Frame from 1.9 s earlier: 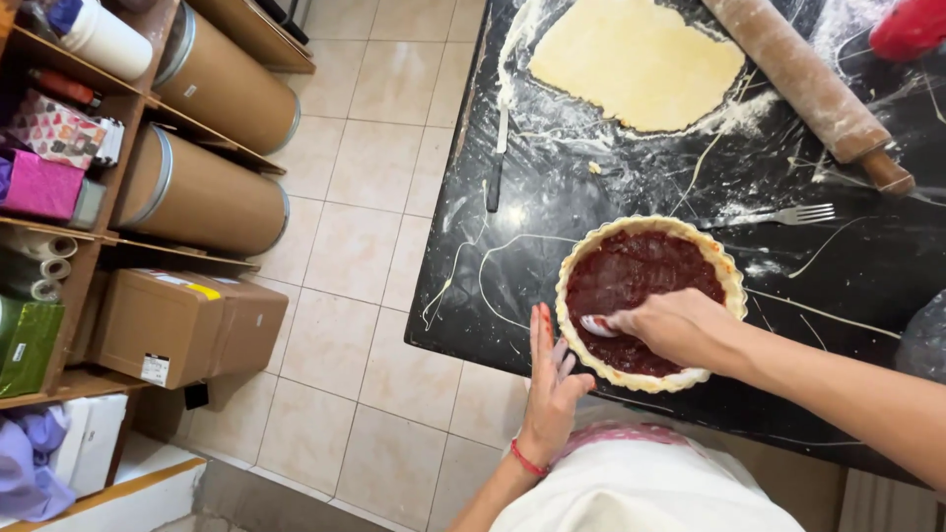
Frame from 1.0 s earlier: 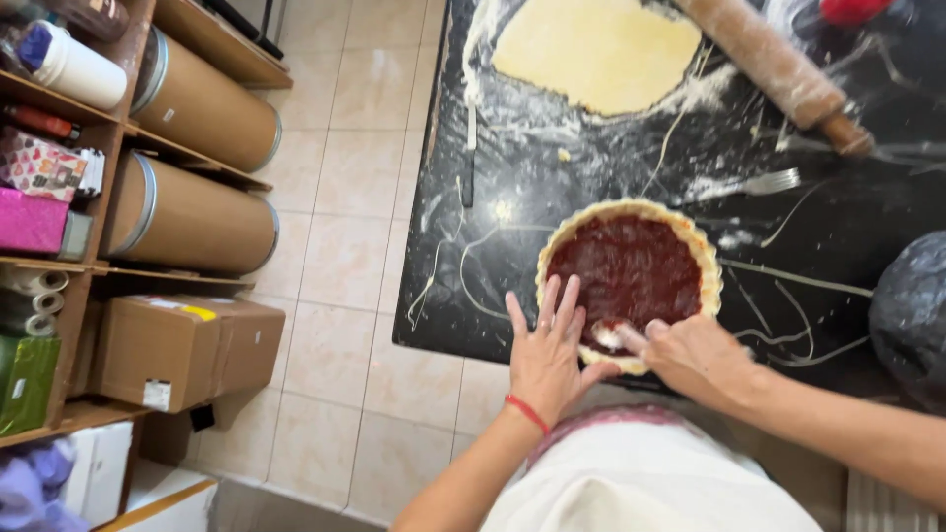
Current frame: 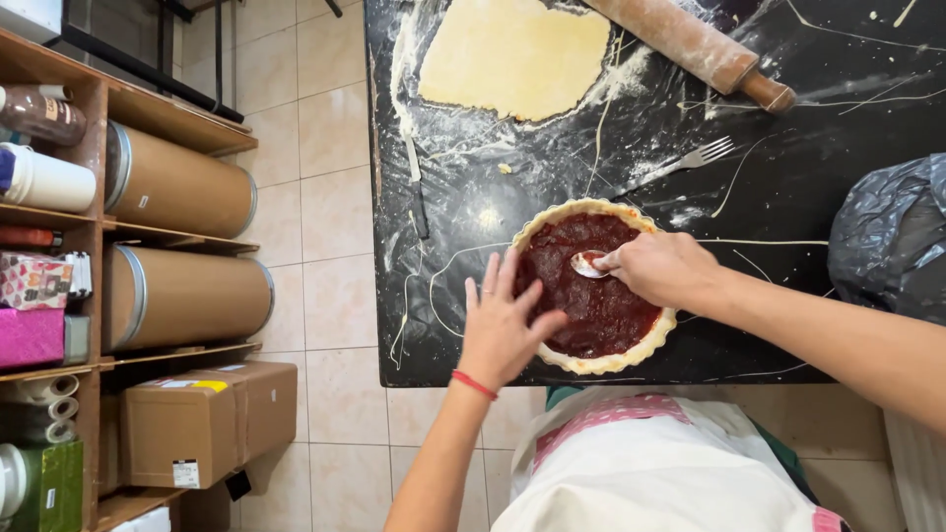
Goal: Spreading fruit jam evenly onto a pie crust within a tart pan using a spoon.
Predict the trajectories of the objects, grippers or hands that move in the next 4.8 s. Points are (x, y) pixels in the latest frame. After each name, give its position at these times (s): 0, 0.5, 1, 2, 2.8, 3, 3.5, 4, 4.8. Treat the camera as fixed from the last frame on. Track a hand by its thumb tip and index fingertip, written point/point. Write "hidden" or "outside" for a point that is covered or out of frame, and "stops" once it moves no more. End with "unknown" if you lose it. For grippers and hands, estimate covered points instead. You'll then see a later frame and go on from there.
tart pan with jam-filled crust: (594, 285) (586, 282) (585, 270) (579, 267) (583, 265) (583, 271) (561, 282) (557, 301) (557, 298)
metal spoon: (597, 265) (568, 249) (543, 280) (546, 302) (592, 222) (667, 281) (615, 234) (550, 254) (536, 252)
left hand: (565, 321)/(533, 287) (519, 220)/(523, 197) (470, 227)/(494, 201) (502, 205)/(514, 177) (528, 181)/(551, 165) (494, 203)/(523, 187) (449, 292)/(456, 259) (455, 230)/(483, 208) (459, 226)/(494, 207)
right hand: (617, 265)/(598, 265) (606, 257)/(569, 247) (576, 278)/(552, 269) (586, 317)/(550, 289) (617, 241)/(587, 212) (672, 309)/(657, 275) (652, 251)/(628, 224) (586, 270)/(552, 258) (562, 267)/(538, 252)

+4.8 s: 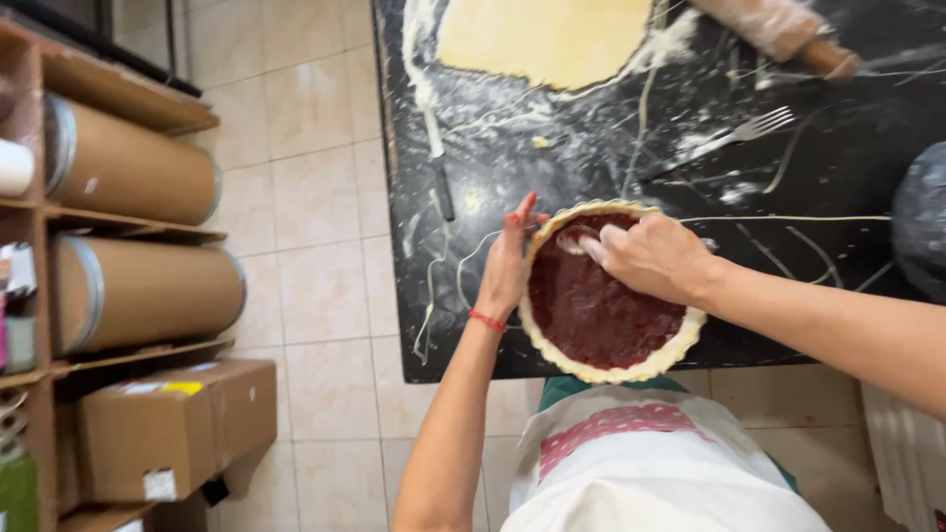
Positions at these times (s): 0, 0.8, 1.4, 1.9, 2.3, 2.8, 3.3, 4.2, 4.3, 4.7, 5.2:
tart pan with jam-filled crust: (610, 291) (609, 287) (609, 285) (611, 286) (614, 279) (605, 291) (609, 289) (619, 265) stops
metal spoon: (582, 242) (548, 305) (551, 308) (560, 318) (600, 221) (666, 227) (586, 293) (645, 240) (617, 239) (635, 253) (568, 252)
left hand: (506, 216)/(532, 195) (457, 302)/(492, 267) (456, 304)/(484, 267) (469, 302)/(494, 270) (475, 294)/(488, 266) (490, 343)/(494, 319) (503, 224)/(506, 200) (493, 216)/(528, 204) (492, 219)/(526, 205) (487, 222)/(525, 213) (479, 226)/(521, 214)
right hand: (613, 258)/(583, 243) (580, 318)/(543, 292) (584, 318)/(556, 301) (584, 313)/(562, 307) (631, 222)/(606, 217) (685, 246)/(670, 224) (614, 287)/(591, 288) (647, 255)/(652, 233) (612, 252)/(617, 231) (635, 266)/(635, 269) (575, 274)/(576, 250)

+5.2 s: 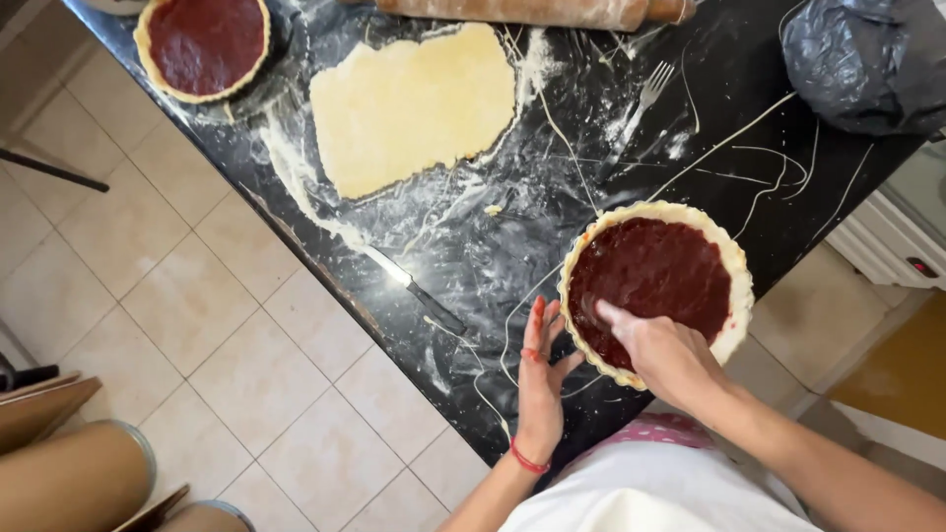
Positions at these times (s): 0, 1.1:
metal spoon: (602, 313) (648, 348)
left hand: (526, 354)/(535, 304) (618, 419)/(570, 321)
right hand: (627, 332)/(605, 305) (649, 341)/(616, 324)

